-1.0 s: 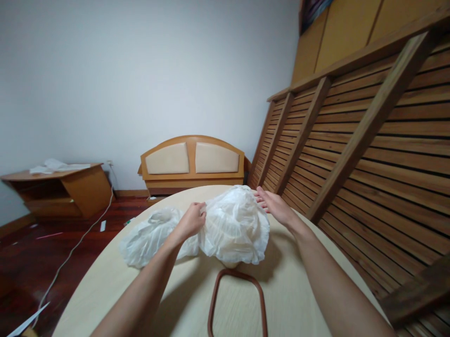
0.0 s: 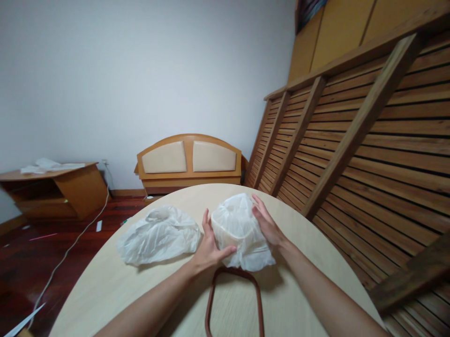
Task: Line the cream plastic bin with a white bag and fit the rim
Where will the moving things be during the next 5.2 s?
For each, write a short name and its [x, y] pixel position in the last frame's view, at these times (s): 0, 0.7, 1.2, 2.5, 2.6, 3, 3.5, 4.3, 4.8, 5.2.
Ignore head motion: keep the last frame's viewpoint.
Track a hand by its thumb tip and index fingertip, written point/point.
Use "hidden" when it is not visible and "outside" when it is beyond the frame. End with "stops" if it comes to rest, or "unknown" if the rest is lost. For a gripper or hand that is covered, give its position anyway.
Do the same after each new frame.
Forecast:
white plastic bag: [240, 233] [235, 248] [241, 255] [243, 255] [243, 255] [243, 250] [245, 246] [238, 236] [240, 236] [242, 237]
cream plastic bin: [233, 238] [229, 237] [236, 239] [239, 236] [239, 235] [239, 232] [241, 230] [236, 223] stops
left hand: [235, 245]/[207, 209] [232, 257]/[203, 212] [237, 267]/[225, 225] [231, 243]/[227, 221] [229, 242]/[226, 221] [234, 250]/[211, 216] [236, 253]/[222, 217] [234, 250]/[220, 213] [235, 247]/[211, 209] [237, 246]/[211, 210]
right hand: [255, 203]/[252, 192] [245, 249]/[251, 208] [252, 247]/[247, 238] [260, 216]/[247, 219] [257, 218]/[249, 222] [256, 219]/[252, 222] [260, 214]/[255, 220] [242, 242]/[241, 227] [253, 254]/[267, 260] [254, 280]/[251, 286]

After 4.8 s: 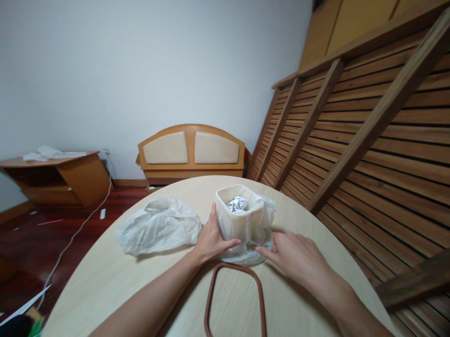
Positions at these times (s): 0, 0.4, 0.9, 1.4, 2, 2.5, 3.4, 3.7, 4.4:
white plastic bag: [244, 231] [246, 232] [242, 230] [242, 234] [244, 250] stops
cream plastic bin: [240, 217] [240, 218] [240, 217] [238, 219] [244, 231] stops
brown plastic bin rim: [236, 303] [246, 313] [262, 262] [274, 267] [245, 190] [246, 186] [242, 203] [243, 203] [243, 208]
left hand: [238, 242]/[213, 202] [240, 240]/[213, 203] [238, 239]/[215, 203] [238, 244]/[214, 206] [237, 266]/[207, 210] [242, 206]/[250, 201] [218, 201]/[227, 198] [219, 202]/[226, 200] [226, 210]/[225, 208]
right hand: [258, 250]/[273, 258] [259, 279]/[255, 285] [259, 235]/[258, 234] [275, 235]/[276, 235] [269, 188]/[274, 194] [271, 189]/[276, 200] [259, 198]/[269, 212] [257, 197]/[269, 214] [241, 205]/[239, 194]

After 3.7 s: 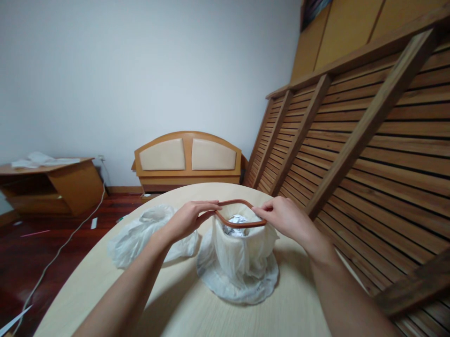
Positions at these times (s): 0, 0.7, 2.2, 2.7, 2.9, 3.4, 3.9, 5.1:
white plastic bag: [240, 261] [240, 261] [196, 199] [186, 201] stops
cream plastic bin: [242, 242] [242, 242] [193, 192] [185, 191] stops
brown plastic bin rim: [240, 213] [240, 218] [189, 179] [182, 179] stops
crumpled white plastic bag: [148, 236] [148, 236] [148, 236] [132, 260] [125, 265] [138, 264] [141, 249] [137, 231]
left hand: [216, 213]/[223, 210] [223, 221]/[222, 218] [199, 182]/[187, 188] [170, 244]/[163, 220] [160, 242]/[168, 236] [144, 239]/[150, 237] [145, 246]/[149, 237] [218, 235]/[218, 223]
right hand: [253, 207]/[265, 224] [238, 216]/[236, 203] [238, 231]/[240, 221] [238, 231]/[239, 221] [238, 231]/[239, 221] [238, 231]/[239, 222] [238, 230]/[239, 221] [233, 229]/[234, 219]

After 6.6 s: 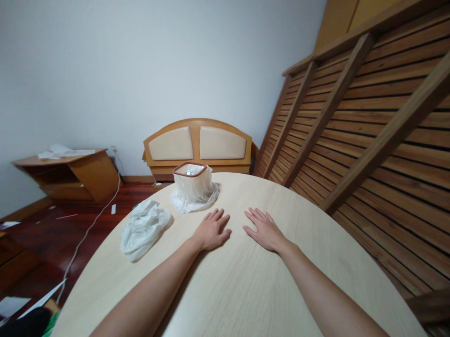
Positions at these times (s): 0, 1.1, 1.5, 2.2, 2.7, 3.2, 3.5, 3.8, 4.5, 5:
white plastic bag: [195, 193] [203, 193] [200, 192] [224, 220] [232, 237] [243, 260] [244, 265] [245, 266] [245, 267] [247, 270]
cream plastic bin: [193, 183] [194, 182] [195, 183] [221, 205] [231, 221] [244, 239] [246, 244] [246, 246] stops
brown plastic bin rim: [190, 169] [189, 169] [189, 169] [214, 187] [229, 199] [242, 214] [246, 219] stops
left hand: [230, 231]/[230, 216] [205, 183]/[207, 178] [195, 177]/[198, 176] [218, 202]/[222, 199] [229, 219]/[229, 220] [246, 246]/[246, 244] [232, 215]/[233, 206] [223, 206]/[225, 204] [217, 208]/[221, 206] [219, 212]/[223, 210]

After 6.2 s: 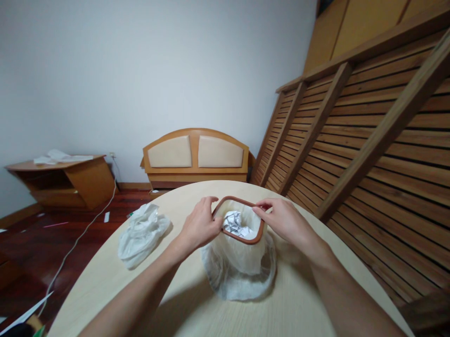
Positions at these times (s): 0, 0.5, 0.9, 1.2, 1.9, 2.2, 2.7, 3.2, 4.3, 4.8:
white plastic bag: [239, 262] [237, 269] [237, 274] stops
left hand: [217, 217]/[218, 203] [219, 211]/[221, 202] [218, 209]/[221, 206] [217, 211]/[223, 208] [234, 232]/[230, 195] [238, 255]/[233, 200] [238, 255]/[235, 202] [238, 255]/[237, 203] [235, 253]/[233, 199] [235, 249]/[227, 189]
right hand: [254, 207]/[253, 209] [252, 208]/[246, 206] [250, 212]/[248, 209] [256, 212]/[247, 209] [249, 243]/[242, 200] [248, 255]/[239, 201] [249, 254]/[235, 206] [246, 255]/[236, 200] [243, 246]/[238, 198] [245, 244]/[239, 194]

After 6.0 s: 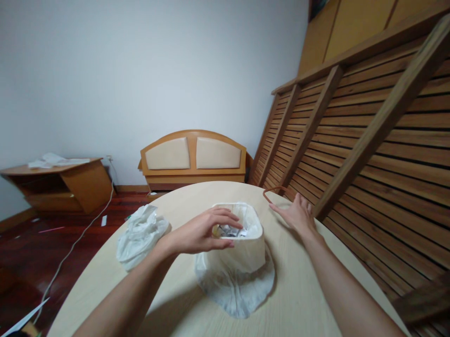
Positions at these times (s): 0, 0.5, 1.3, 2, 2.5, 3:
white plastic bag: [236, 270] [236, 266] [237, 261] [226, 234] [228, 231] [227, 226]
cream plastic bin: [238, 242] [238, 238] [238, 234] [229, 217] stops
brown plastic bin rim: [282, 199] [284, 215] stops
left hand: [236, 250]/[244, 230] [238, 244]/[246, 240] [238, 236]/[243, 235] [225, 213]/[230, 212] [225, 213]/[230, 211] [228, 215]/[232, 211]
right hand: [270, 203]/[300, 193] [272, 215]/[297, 208] [273, 209]/[293, 203] [238, 252]/[234, 254] [231, 267]/[229, 268] [234, 247]/[234, 252]

